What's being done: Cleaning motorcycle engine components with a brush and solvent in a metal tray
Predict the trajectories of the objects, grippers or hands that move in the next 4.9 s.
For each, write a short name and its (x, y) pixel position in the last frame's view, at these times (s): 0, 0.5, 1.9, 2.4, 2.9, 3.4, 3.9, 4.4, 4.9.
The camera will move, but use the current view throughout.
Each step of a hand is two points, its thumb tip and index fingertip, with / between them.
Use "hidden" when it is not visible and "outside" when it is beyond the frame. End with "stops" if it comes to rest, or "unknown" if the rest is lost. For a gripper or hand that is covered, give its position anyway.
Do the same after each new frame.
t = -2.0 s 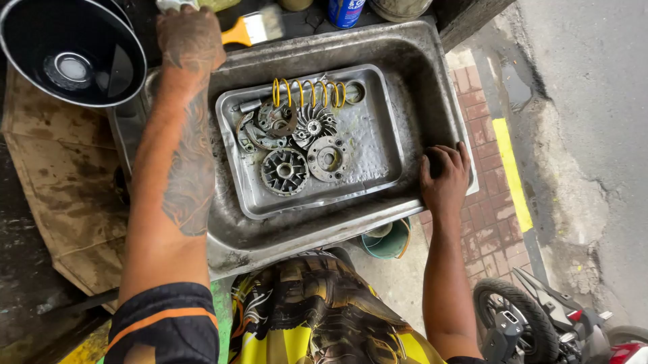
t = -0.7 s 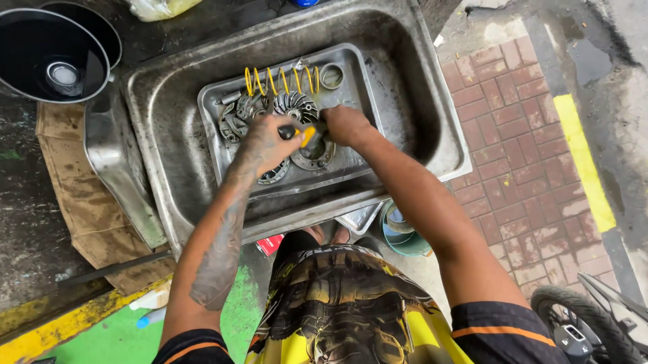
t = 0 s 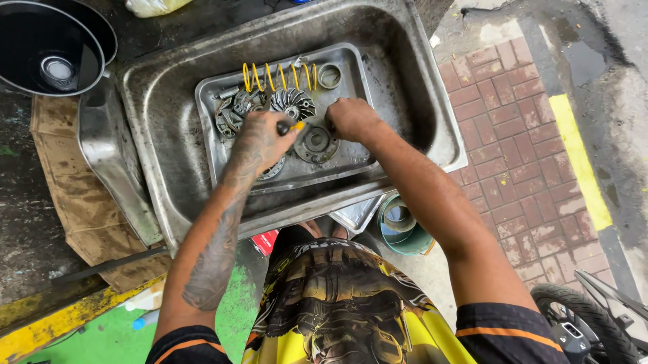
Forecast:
yellow and black handled paintbrush: (296, 125) (290, 102) (282, 116) (276, 113) (278, 114) (301, 116) (312, 131) (290, 121) (283, 126)
round metal plate with hub and holes: (317, 142) (339, 146) (339, 146) (339, 146) (339, 146) (341, 147) (344, 143) (334, 119) (328, 124)
finned metal pulley disc: (292, 106) (299, 115) (294, 154) stops
left hand: (297, 131)/(296, 128) (287, 120)/(288, 108) (286, 120)/(286, 110) (273, 120)/(274, 114) (277, 122)/(281, 116) (300, 130)/(301, 120) (308, 141)/(314, 135) (288, 135)/(292, 126) (285, 133)/(286, 124)
right hand: (335, 132)/(339, 125) (314, 139)/(316, 117) (291, 187)/(268, 131) unknown

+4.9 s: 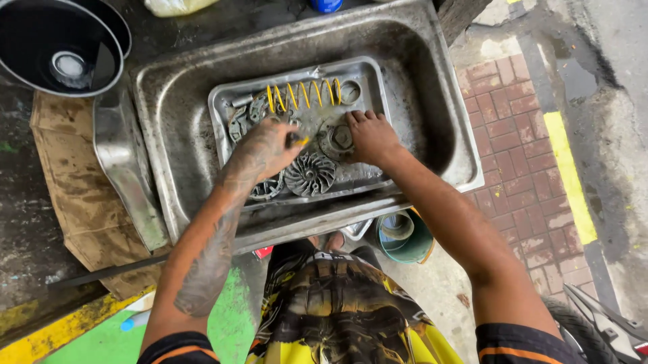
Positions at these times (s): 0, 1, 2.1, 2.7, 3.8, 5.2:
yellow and black handled paintbrush: (300, 141) (314, 141) (298, 127) (286, 136) (302, 137) (257, 129)
round metal plate with hub and holes: (340, 139) (335, 119) (335, 109) (327, 117) (335, 110) (325, 104)
left hand: (303, 148)/(303, 139) (310, 146)/(316, 140) (297, 144)/(303, 130) (287, 147)/(287, 139) (300, 151)/(307, 141) (255, 145)/(259, 132)
right hand: (345, 161)/(347, 113) (335, 149)/(324, 90) (327, 114)/(325, 96) (333, 117)/(319, 106) (351, 90)/(342, 84) (336, 79)/(333, 73)

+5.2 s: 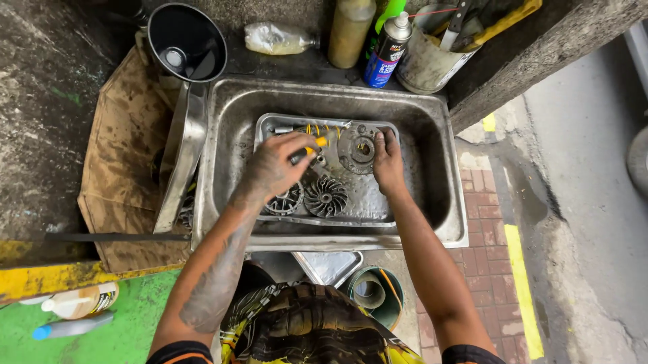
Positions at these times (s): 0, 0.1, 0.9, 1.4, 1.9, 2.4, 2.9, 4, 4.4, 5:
yellow and black handled paintbrush: (316, 145) (338, 156) (308, 147) (347, 174) (336, 160) (324, 145) (346, 159) (336, 160) (323, 148) (334, 175)
left hand: (309, 156)/(318, 148) (326, 173)/(336, 165) (306, 157)/(308, 145) (338, 186)/(349, 179) (331, 171)/(336, 161) (316, 157)/(325, 150) (337, 173)/(346, 165) (334, 173)/(339, 165) (323, 162)/(326, 150) (328, 189)/(337, 180)
right hand: (378, 132)/(374, 128) (378, 131)/(374, 128) (379, 136)/(377, 135) (391, 129)/(365, 123) (390, 128)/(366, 124) (392, 130)/(355, 135) (351, 162)/(354, 148) (385, 129)/(354, 136) (380, 126)/(349, 132) (388, 132)/(358, 134)

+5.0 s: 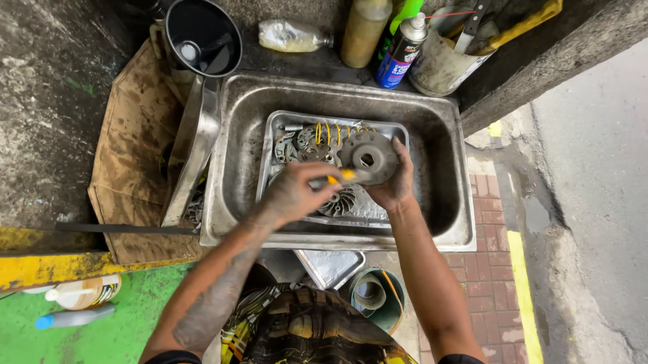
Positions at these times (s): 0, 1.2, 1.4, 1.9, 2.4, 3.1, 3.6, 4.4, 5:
yellow and black handled paintbrush: (341, 176) (371, 188) (347, 176) (344, 177) (373, 187) (352, 165) (232, 202) (234, 212) (267, 193)
round metal plate with hub and holes: (368, 159) (382, 151) (382, 157) (394, 160) (376, 160) (375, 166) (385, 180) (410, 157) (408, 155)
left hand: (334, 191)/(344, 181) (363, 206)/(371, 197) (336, 193)/(349, 184) (336, 194)/(342, 188) (365, 202)/(374, 195) (347, 176)/(352, 169) (232, 208)/(231, 202) (229, 220)/(229, 215) (310, 186)/(322, 178)
right hand: (396, 135)/(364, 136) (413, 141)/(382, 134) (415, 145)/(383, 139) (427, 146)/(394, 141) (405, 147)/(371, 146) (384, 155)/(373, 160) (385, 159)/(389, 168) (409, 148)/(426, 149) (316, 165)/(305, 136)

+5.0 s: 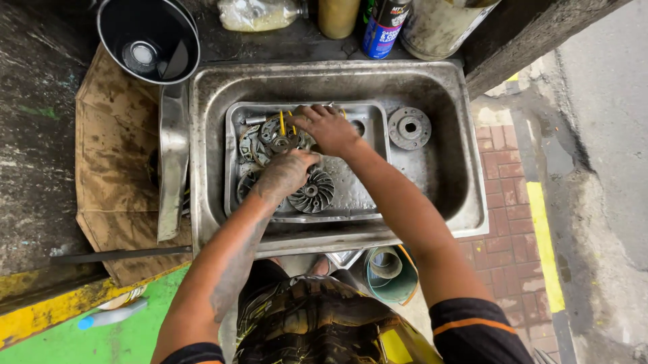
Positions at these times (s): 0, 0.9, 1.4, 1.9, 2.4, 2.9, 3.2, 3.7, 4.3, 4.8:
yellow and black handled paintbrush: (256, 202) (302, 166) (305, 165) (303, 151) (298, 146) (322, 157) (330, 155) (312, 148) (316, 161) (327, 168)
finned metal pulley disc: (311, 190) (326, 153) (314, 170) (321, 170) (311, 171) (322, 168) (328, 171) (341, 166) (345, 159) (328, 169)
left hand: (308, 176)/(320, 164) (305, 182)/(308, 172) (309, 179)/(310, 170) (304, 166)/(306, 154) (302, 165)/(300, 153) (320, 179)/(325, 168) (328, 173)/(333, 162) (314, 166)/(315, 157) (313, 178)/(318, 169) (323, 181)/(332, 174)
right hand: (312, 151)/(295, 122) (332, 150)/(335, 126) (339, 140)/(339, 114) (342, 136)/(347, 110) (346, 128)/(353, 104) (357, 124)/(366, 101) (357, 128)/(365, 106) (367, 127)/(373, 106) (369, 117)/(380, 98) (361, 129)/(372, 109)

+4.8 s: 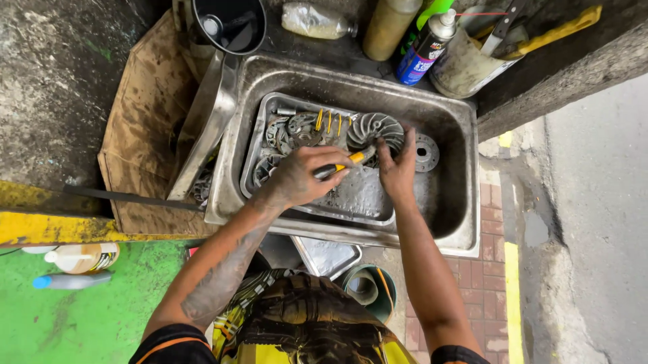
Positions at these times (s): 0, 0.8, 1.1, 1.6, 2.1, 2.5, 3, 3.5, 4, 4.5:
yellow and black handled paintbrush: (350, 161) (358, 160) (359, 166) (359, 168) (363, 170) (367, 160) (325, 161) (332, 161) (347, 168) (352, 163)
finned metal pulley disc: (376, 139) (376, 130) (372, 135) (358, 159) (357, 163) (362, 161) (374, 166) (363, 166) (364, 151) (371, 150)
left hand: (343, 172)/(353, 167) (349, 179)/(357, 170) (354, 177)/(364, 172) (346, 178)/(358, 176) (345, 177)/(368, 177) (355, 172)/(366, 167) (324, 171)/(331, 165) (332, 171)/(333, 164) (344, 182)/(349, 178) (349, 179)/(353, 173)
right hand: (382, 139)/(395, 124) (398, 120)/(382, 122) (405, 115)/(371, 116) (372, 137)/(353, 152) (370, 139)/(357, 151) (383, 140)/(364, 151) (374, 178)/(375, 163) (361, 171)/(368, 163) (363, 153)/(366, 147) (370, 152)/(372, 144)

